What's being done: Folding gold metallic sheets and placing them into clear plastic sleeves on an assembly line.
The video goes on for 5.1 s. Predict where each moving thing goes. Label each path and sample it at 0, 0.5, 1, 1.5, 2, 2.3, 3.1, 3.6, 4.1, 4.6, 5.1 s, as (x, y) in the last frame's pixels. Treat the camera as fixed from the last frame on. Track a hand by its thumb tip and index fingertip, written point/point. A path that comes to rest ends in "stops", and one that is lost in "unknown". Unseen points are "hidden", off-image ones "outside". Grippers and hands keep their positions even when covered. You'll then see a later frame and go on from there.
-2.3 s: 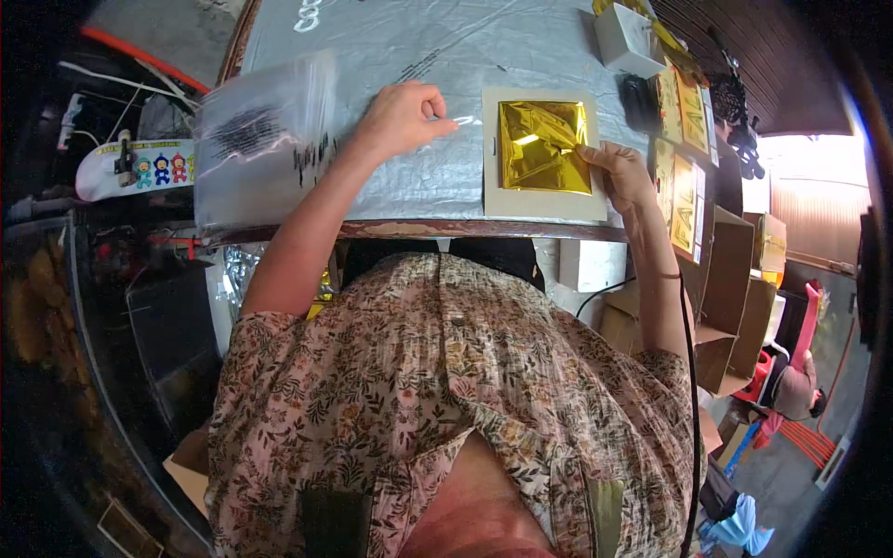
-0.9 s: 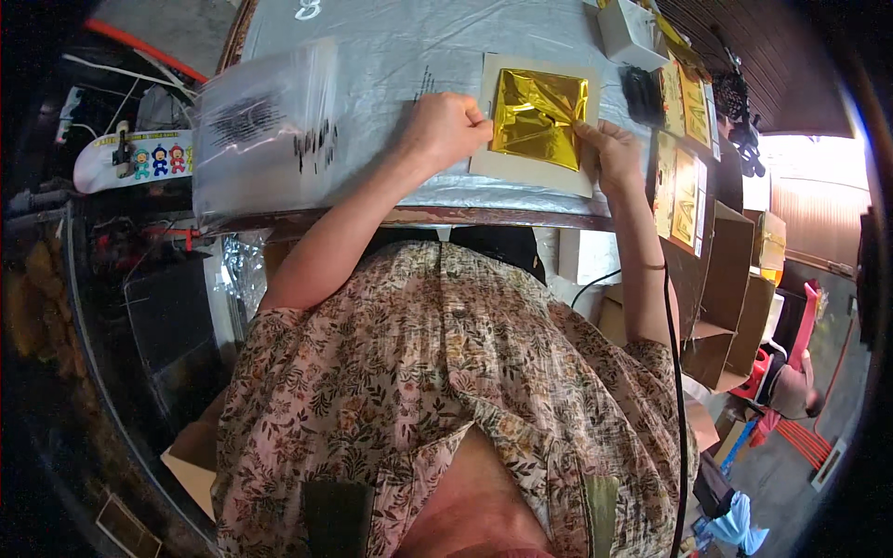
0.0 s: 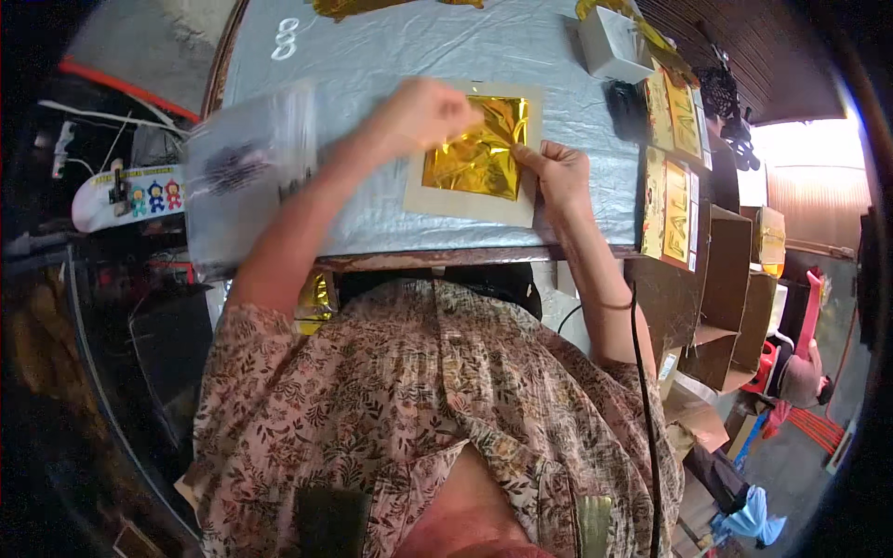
folded gold foil on beige backing card: (473, 151) (472, 158) (470, 158) (479, 146) (469, 121) (449, 127) (428, 122) (419, 126) (460, 187) (486, 166) (477, 170)
clear plastic sleeve with printed warning: (426, 148) (440, 158) (441, 152) (465, 145) (459, 119) (444, 127) (424, 123) (419, 126) (460, 184) (488, 158) (477, 164)
left hand: (474, 116)/(462, 118) (548, 58)/(557, 54) (525, 82)/(531, 76) (460, 77)/(466, 60) (376, 126)/(416, 109) (416, 99)/(456, 81) (457, 120)/(484, 111) (441, 122)/(468, 103) (384, 57)/(409, 28) (475, 84)/(477, 88) (435, 96)/(409, 88)
right hand: (515, 147)/(517, 158) (512, 157)/(509, 161) (511, 158)/(508, 163) (522, 148)/(518, 152) (529, 134)/(520, 131) (510, 142)/(502, 142) (492, 136)/(505, 131) (491, 133)/(498, 125) (528, 168)/(543, 153) (586, 125)/(574, 109) (556, 127)/(545, 127)

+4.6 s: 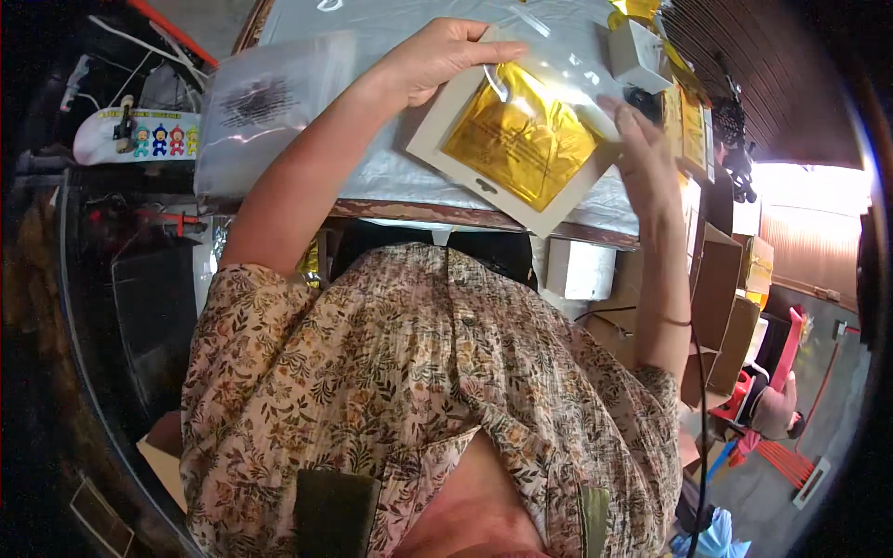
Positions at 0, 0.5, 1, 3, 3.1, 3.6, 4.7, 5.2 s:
folded gold foil on beige backing card: (516, 135) (501, 143) (493, 143) (487, 136) (488, 135) (484, 118) (523, 140) (486, 120)
clear plastic sleeve with printed warning: (519, 128) (503, 138) (494, 137) (487, 132) (488, 131) (484, 115) (523, 136) (486, 117)
left hand: (523, 57)/(520, 64) (478, 66)/(446, 61) (459, 60)/(464, 66) (452, 55)/(438, 39) (455, 63)/(442, 50) (478, 50)/(488, 51) (523, 36)/(535, 52) (445, 19)/(478, 38)
right hand: (612, 112)/(601, 100) (581, 115)/(571, 115) (566, 110)/(558, 98) (552, 90)/(558, 67) (548, 89)/(552, 67) (541, 63)/(536, 65) (543, 56)/(552, 49) (758, 280)/(754, 279)

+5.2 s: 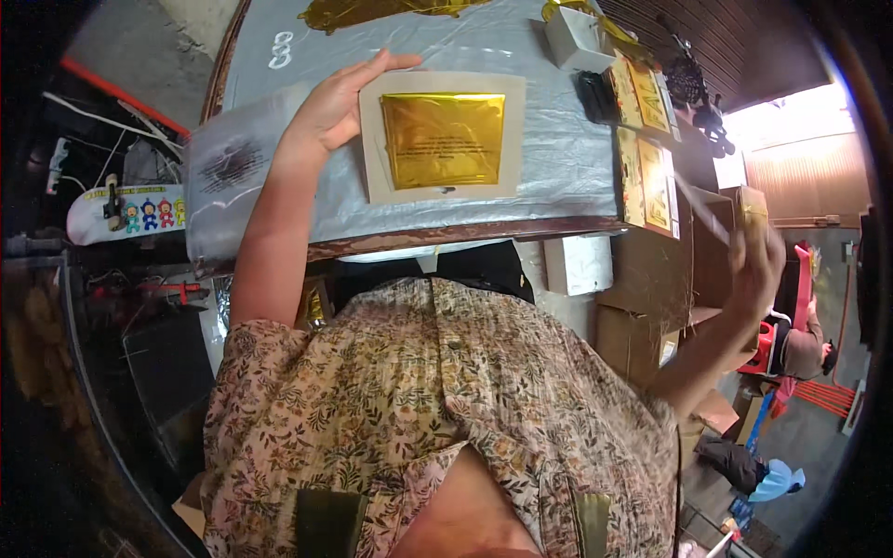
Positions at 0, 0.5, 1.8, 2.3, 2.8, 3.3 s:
folded gold foil on beige backing card: (442, 139) (454, 140) (452, 153) stops
clear plastic sleeve with printed warning: (442, 137) (454, 137) (452, 151) stops
left hand: (383, 53)/(418, 63) (395, 56)/(428, 66) (396, 101)/(408, 95) (383, 116)/(413, 106) (382, 123)/(408, 104) (361, 127)/(405, 105)
right hand: (748, 227)/(743, 226) (705, 309)/(704, 309) (501, 104)/(496, 97) (512, 115)/(499, 107) (461, 139)/(459, 94) (478, 136)/(488, 95)

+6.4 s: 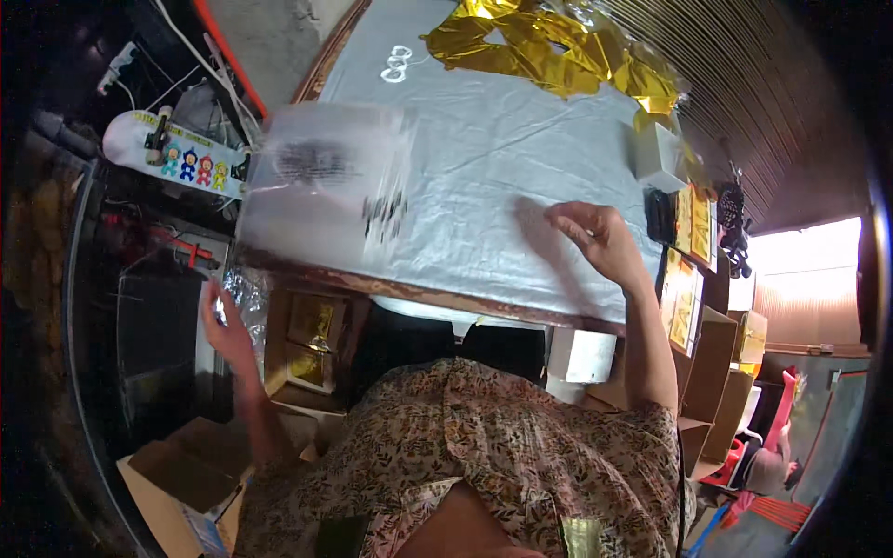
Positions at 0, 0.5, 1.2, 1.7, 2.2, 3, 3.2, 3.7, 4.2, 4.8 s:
flat gold foil letter balloon: (513, 49) (500, 43) (524, 58) (541, 57) (559, 67) hidden hidden hidden (534, 76) (534, 76)
gold foil sheet with clear plastic border: (558, 11) (558, 11) (558, 11) (557, 5) (583, 9) (611, 142) (603, 219) (561, 248) (593, 233) (520, 294)
left hand: (235, 293)/(229, 281) (437, 68)/(441, 50) (494, 90)/(494, 82) outside outside (449, 55)/(467, 49) (471, 147)/(479, 102) (460, 247)/(481, 149) (475, 232)/(485, 134) (468, 153)/(475, 162)
right hand: (557, 226)/(552, 219) (535, 170)/(540, 135) (512, 119)/(525, 93) (510, 118)/(527, 97) (513, 118)/(529, 99) (627, 148)/(615, 136) (630, 195)/(620, 180) (627, 209)/(620, 194) (644, 213)/(637, 192) (528, 328)/(507, 315)

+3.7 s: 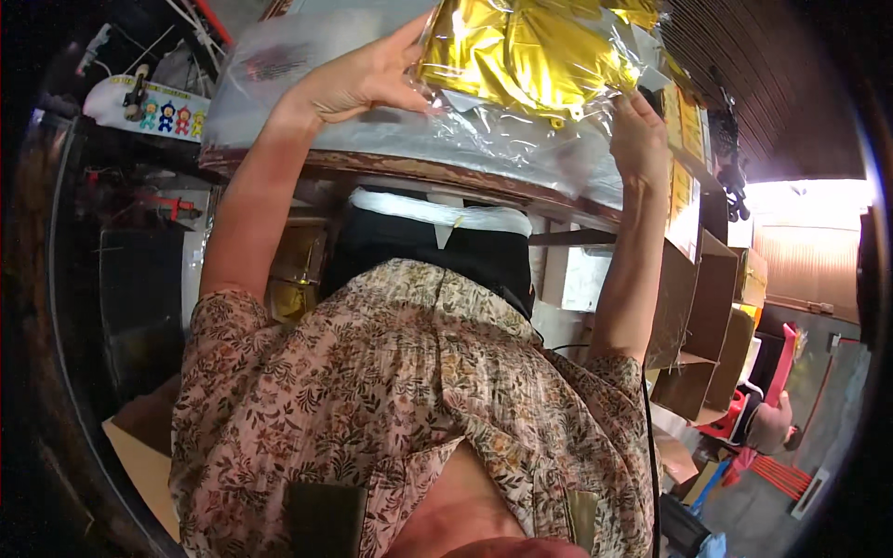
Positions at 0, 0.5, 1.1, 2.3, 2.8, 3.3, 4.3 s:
gold foil sheet with clear plastic border: (527, 63) (552, 45) (473, 113) (475, 106) (474, 122) (477, 120) (488, 98)
left hand: (431, 101)/(455, 21) (446, 83)/(459, 9) (449, 41)/(459, 56) (520, 76)/(524, 67) (531, 75)/(526, 72) (532, 70)/(518, 68) (463, 27)/(459, 36)
right hand: (618, 97)/(609, 83) (637, 99)/(628, 80) (515, 210)/(490, 190) (569, 92)/(565, 90) (575, 87)/(568, 85) (570, 89)/(567, 79) (589, 62)/(575, 61)

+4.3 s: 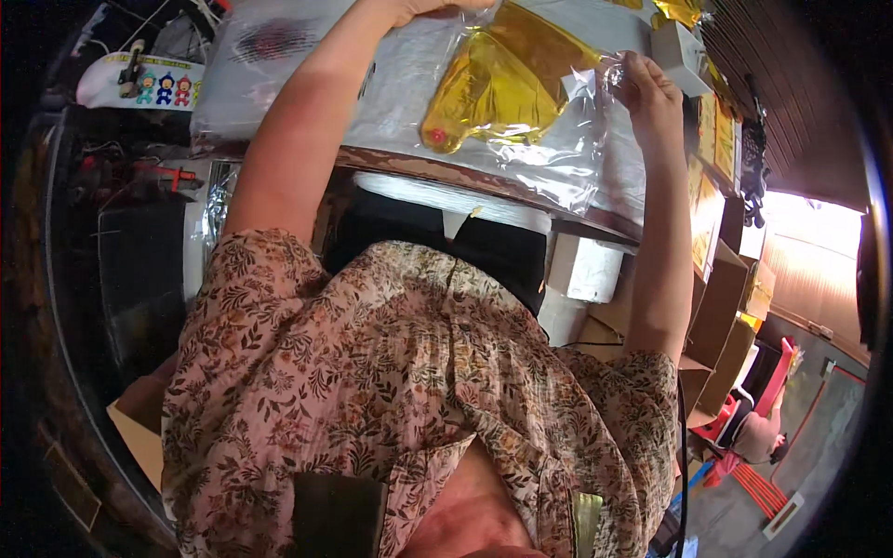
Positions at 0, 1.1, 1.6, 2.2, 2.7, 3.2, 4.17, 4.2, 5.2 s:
gold foil sheet with clear plastic border: (513, 84) (517, 52) outside (511, 120) (503, 125) (497, 129) (528, 94) (528, 94) (599, 65)
left hand: (491, 1)/(485, 10) outside outside (456, 86)/(478, 75) unknown
right hand: (631, 57)/(615, 53) (636, 69)/(630, 51) (701, 94)/(702, 81) (630, 139)/(624, 117) (598, 104)/(599, 92) (617, 105)/(616, 94) (600, 93)/(587, 98) (602, 91)/(589, 96) (727, 85)/(683, 48)

